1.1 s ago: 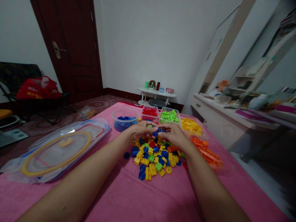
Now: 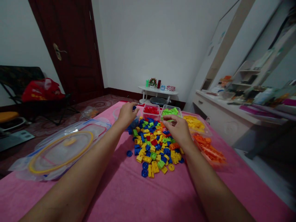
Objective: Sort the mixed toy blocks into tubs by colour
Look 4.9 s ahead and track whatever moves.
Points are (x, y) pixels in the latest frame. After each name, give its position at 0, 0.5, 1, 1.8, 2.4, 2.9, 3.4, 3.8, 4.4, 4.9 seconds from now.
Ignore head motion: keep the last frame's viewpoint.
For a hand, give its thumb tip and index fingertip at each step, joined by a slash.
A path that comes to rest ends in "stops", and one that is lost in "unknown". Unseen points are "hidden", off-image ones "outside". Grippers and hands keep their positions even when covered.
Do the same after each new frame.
left hand: (139, 108)/(139, 105) (151, 131)/(156, 125) (149, 131)/(153, 128) (148, 131)/(153, 131) (159, 124)/(160, 123) (159, 117)/(164, 126) unknown
right hand: (164, 121)/(162, 118) (160, 130)/(158, 129) (159, 147)/(155, 140) (165, 134)/(161, 130) (164, 128)/(160, 123) (160, 127)/(159, 118) (165, 121)/(164, 117) (155, 140)/(152, 135) (163, 131)/(161, 128) (161, 133)/(159, 130)

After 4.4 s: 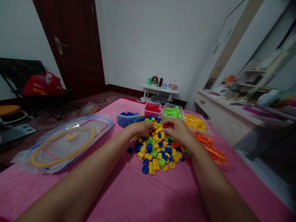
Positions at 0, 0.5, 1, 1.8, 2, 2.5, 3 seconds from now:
handful of red blocks: (167, 126) (167, 129) (167, 129) (178, 119) (179, 117) (166, 124) (164, 118)
left hand: (147, 135)/(157, 135) (151, 139)/(153, 137) (153, 141)/(153, 137) (166, 121)/(162, 125) (166, 119)/(165, 122) (167, 118)/(165, 124) (159, 133)/(158, 127)
right hand: (165, 129)/(162, 126) (163, 131)/(161, 128) (163, 131)/(160, 128) (171, 123)/(170, 119) (175, 120)/(174, 117) (162, 127)/(160, 123) (157, 118)/(160, 117)

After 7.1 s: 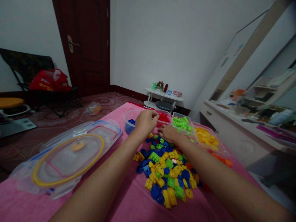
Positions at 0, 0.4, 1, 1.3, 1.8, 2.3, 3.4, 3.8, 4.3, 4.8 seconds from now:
handful of green blocks: hidden hidden hidden hidden (172, 161) (173, 143) (183, 121) hidden hidden hidden
left hand: (157, 116)/(158, 118) (161, 121)/(160, 122) (155, 161)/(158, 156) (156, 155)/(157, 153) (166, 130)/(166, 129) (177, 140)/(175, 135) (165, 132)/(168, 131) (163, 130)/(166, 130) (167, 135)/(168, 135) (177, 150)/(182, 143)

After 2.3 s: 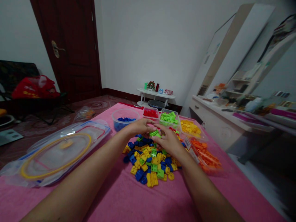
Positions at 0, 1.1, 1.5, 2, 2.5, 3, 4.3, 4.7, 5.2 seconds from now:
handful of green blocks: (155, 133) (169, 115) hidden hidden hidden hidden hidden hidden hidden
handful of long orange blocks: hidden hidden hidden hidden hidden hidden (176, 142) (168, 128) (158, 128)
left hand: (158, 129)/(158, 126) (150, 125)/(153, 124) (149, 124)/(151, 124) (152, 127)/(153, 128) (161, 139)/(165, 133) (161, 130)/(164, 129) (157, 142)/(160, 141) (159, 128)/(160, 130) (159, 120)/(162, 128)
right hand: (153, 137)/(153, 125) (166, 116)/(171, 113) (166, 125)/(165, 126) (167, 126)/(166, 124) (168, 141)/(167, 135) (164, 132)/(163, 129) (178, 146)/(178, 147) (170, 130)/(170, 130) (163, 128)/(164, 126)

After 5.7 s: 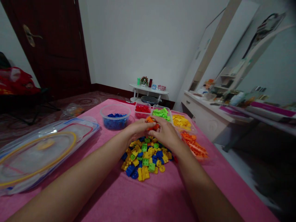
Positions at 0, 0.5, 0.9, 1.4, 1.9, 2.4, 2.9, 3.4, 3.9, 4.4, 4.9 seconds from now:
handful of long orange blocks: (151, 121) (174, 116) (203, 142) (203, 142) (203, 142) (203, 142) (203, 142) (203, 142) (203, 142) hidden hidden
handful of orange blocks: hidden hidden hidden hidden hidden (152, 131) (152, 130) (152, 130) (161, 121) hidden hidden
left hand: (160, 124)/(157, 126) (164, 124)/(159, 115) (158, 122)/(152, 112) (152, 124)/(151, 115) (148, 135)/(154, 125) (149, 129)/(152, 126) (149, 132)/(151, 127) (148, 133)/(149, 129) (152, 125)/(153, 115) (150, 128)/(152, 121) (150, 130)/(154, 125)
right hand: (150, 131)/(149, 118) (171, 122)/(169, 113) (195, 119)/(196, 119) (168, 126)/(166, 123) (158, 135)/(155, 127) (156, 131)/(153, 127) (153, 125)/(151, 123) (155, 121)/(156, 124) (160, 123)/(160, 119) (198, 136)/(195, 132) (203, 139)/(205, 135)

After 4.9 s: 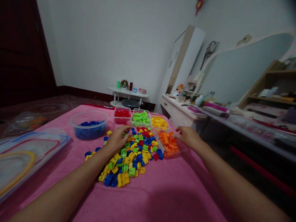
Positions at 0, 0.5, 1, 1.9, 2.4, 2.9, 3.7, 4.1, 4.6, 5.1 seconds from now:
clear tub of orange blocks: (169, 144) (172, 145) (171, 143) (167, 139) stops
handful of red blocks: hidden hidden hidden hidden hidden (146, 133) (124, 117) hidden hidden hidden
left hand: (130, 134)/(133, 129) (131, 135)/(135, 131) (130, 135)/(135, 131) (130, 136)/(134, 133) (129, 137)/(134, 133) (130, 137)/(134, 134) (127, 113)/(128, 114) (132, 117)/(131, 116) (128, 129)/(128, 128) unknown
right hand: (175, 136)/(176, 133) (176, 151)/(176, 154) unknown

